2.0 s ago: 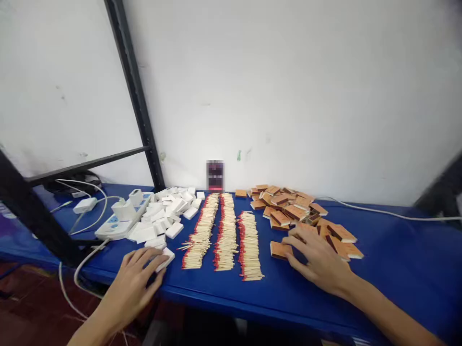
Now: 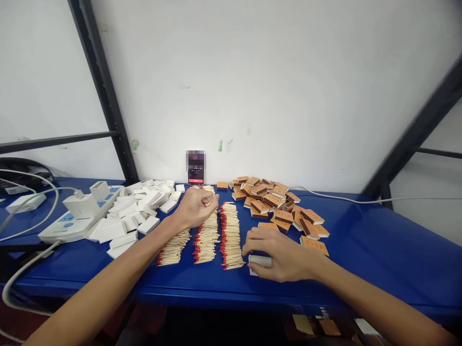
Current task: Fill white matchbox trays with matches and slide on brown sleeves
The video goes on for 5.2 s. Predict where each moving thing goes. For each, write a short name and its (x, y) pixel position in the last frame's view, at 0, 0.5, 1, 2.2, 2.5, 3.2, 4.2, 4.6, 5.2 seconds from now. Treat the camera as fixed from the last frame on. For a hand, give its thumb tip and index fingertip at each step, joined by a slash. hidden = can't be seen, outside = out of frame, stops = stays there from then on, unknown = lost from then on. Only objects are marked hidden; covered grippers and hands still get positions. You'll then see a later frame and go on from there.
white matchbox tray: (260, 264) (264, 287) (245, 284) (236, 220) (238, 221) (247, 235) (238, 291) (238, 287) (239, 291)
red-tipped match: hidden hidden hidden hidden hidden hidden hidden (238, 266) (239, 291)
left hand: (218, 196)/(201, 204) (226, 211)/(221, 222) (214, 204)/(217, 214) (226, 226)/(229, 223) (225, 225)/(228, 225) (235, 241)/(237, 237) (226, 305)/(232, 294) (224, 302)/(226, 289) (226, 306)/(233, 298)
right hand: (253, 265)/(249, 262) (243, 266)/(248, 266) (248, 296)/(233, 280) (245, 245)/(249, 240) (240, 267)/(240, 270) (241, 266)/(240, 269) (245, 268)/(245, 274) stops

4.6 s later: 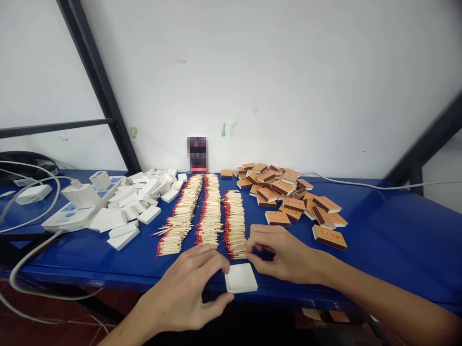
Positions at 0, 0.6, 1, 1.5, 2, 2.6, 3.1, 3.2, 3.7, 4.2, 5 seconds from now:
red-tipped match: (240, 257) (242, 283) (243, 284) (242, 285) (241, 286) (242, 289) (241, 289) (242, 289) hidden hidden hidden
red-tipped match: hidden hidden (239, 258) (243, 261) (241, 289) (242, 285) (241, 284) (241, 284) hidden hidden hidden
red-tipped match: hidden hidden hidden hidden hidden (242, 260) (238, 278) (239, 276) hidden hidden hidden
left hand: (226, 293)/(228, 280) (227, 297)/(235, 290) (229, 297)/(236, 288) (227, 297)/(227, 274) (229, 295)/(236, 280) (228, 292)/(237, 280) (226, 293)/(230, 271) (226, 293)/(235, 262) (229, 293)/(238, 281) (226, 290)/(239, 283) (226, 295)/(234, 288)
right hand: (250, 257)/(253, 264) (252, 259)/(251, 266) (253, 259)/(253, 267) (256, 266)/(256, 267) (250, 258)/(253, 268) (253, 261)/(255, 265) (249, 258)/(252, 262) (248, 253)/(249, 256) (251, 252)/(251, 256) (249, 256)/(252, 264) (256, 263)/(256, 267)

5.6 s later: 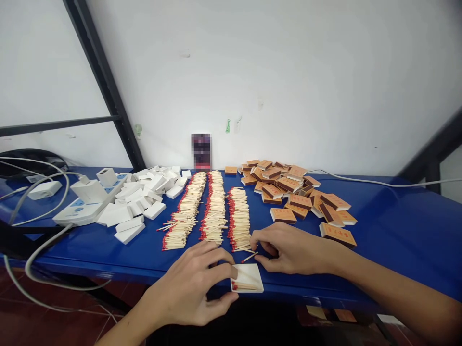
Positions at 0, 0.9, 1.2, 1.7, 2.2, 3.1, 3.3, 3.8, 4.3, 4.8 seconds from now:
left hand: (231, 292)/(238, 282) (227, 291)/(227, 285) (227, 288)/(228, 286) (229, 297)/(231, 285) (230, 293)/(232, 281) (232, 294)/(241, 279) (233, 295)/(240, 280) (232, 296)/(235, 281) (229, 291)/(219, 280) (229, 288)/(228, 272)
right hand: (261, 259)/(262, 259) (261, 261)/(263, 266) (256, 259)/(256, 263) (256, 258)/(254, 265) (264, 260)/(263, 260) (257, 248)/(261, 254) (261, 250)/(265, 254) (254, 255)/(258, 259) (257, 256)/(258, 259) (253, 255)/(256, 260)

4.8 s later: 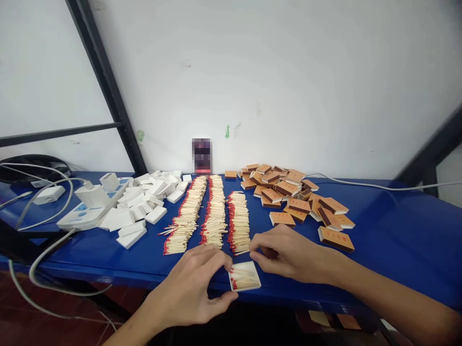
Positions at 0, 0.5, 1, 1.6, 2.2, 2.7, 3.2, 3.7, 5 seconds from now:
left hand: (229, 293)/(228, 276) (229, 294)/(237, 284) (231, 299)/(235, 284) (231, 296)/(234, 280) (229, 295)/(235, 281) (230, 290)/(233, 270) (228, 284)/(241, 277) (228, 288)/(240, 279) (231, 287)/(232, 270)
right hand: (253, 259)/(255, 265) (249, 256)/(254, 266) (250, 257)/(251, 266) (256, 262)/(258, 264) (258, 260)/(260, 263) (256, 278)/(255, 276) (250, 253)/(255, 265) (249, 255)/(248, 262) (257, 273)/(259, 276)

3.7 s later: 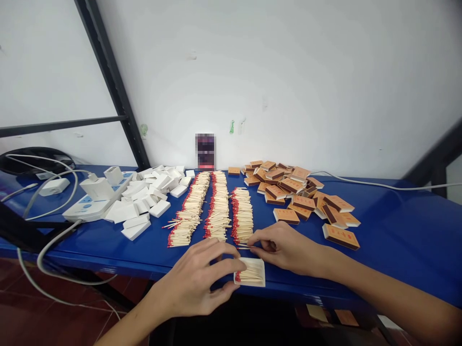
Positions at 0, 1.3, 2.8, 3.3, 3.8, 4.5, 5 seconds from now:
left hand: (232, 280)/(244, 272) (235, 279)/(236, 263) (235, 283)/(240, 261) (235, 282)/(240, 263) (236, 284)/(241, 271) (235, 280)/(237, 265) (234, 281)/(236, 263)
right hand: (253, 249)/(251, 256) (261, 267)/(263, 269) unknown

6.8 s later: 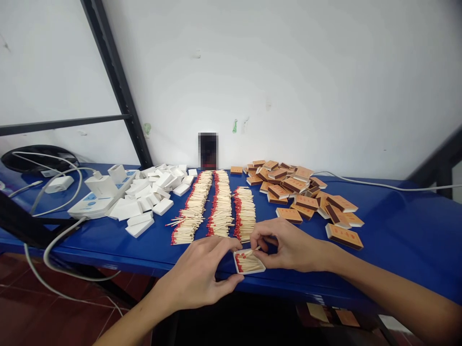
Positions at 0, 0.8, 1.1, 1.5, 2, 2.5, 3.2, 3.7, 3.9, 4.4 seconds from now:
white matchbox tray: (249, 261) (251, 269) (252, 264) (252, 273) (252, 274) (251, 270) (251, 270) (251, 269) (251, 268) (252, 275)
left hand: (238, 277)/(241, 253) (236, 283)/(242, 264) (237, 277)/(243, 261) (235, 287)/(245, 269) (237, 289)/(245, 269) (237, 285)/(245, 264) (237, 285)/(244, 265) (237, 283)/(242, 264) (236, 283)/(242, 264) (236, 290)/(244, 270)
right hand: (259, 255)/(259, 256) (264, 245)/(262, 248) (264, 248)/(262, 252) (258, 244)/(255, 249) (258, 246)/(261, 253) (261, 248)/(266, 254) (258, 247)/(259, 252) (259, 256)/(259, 252) stops

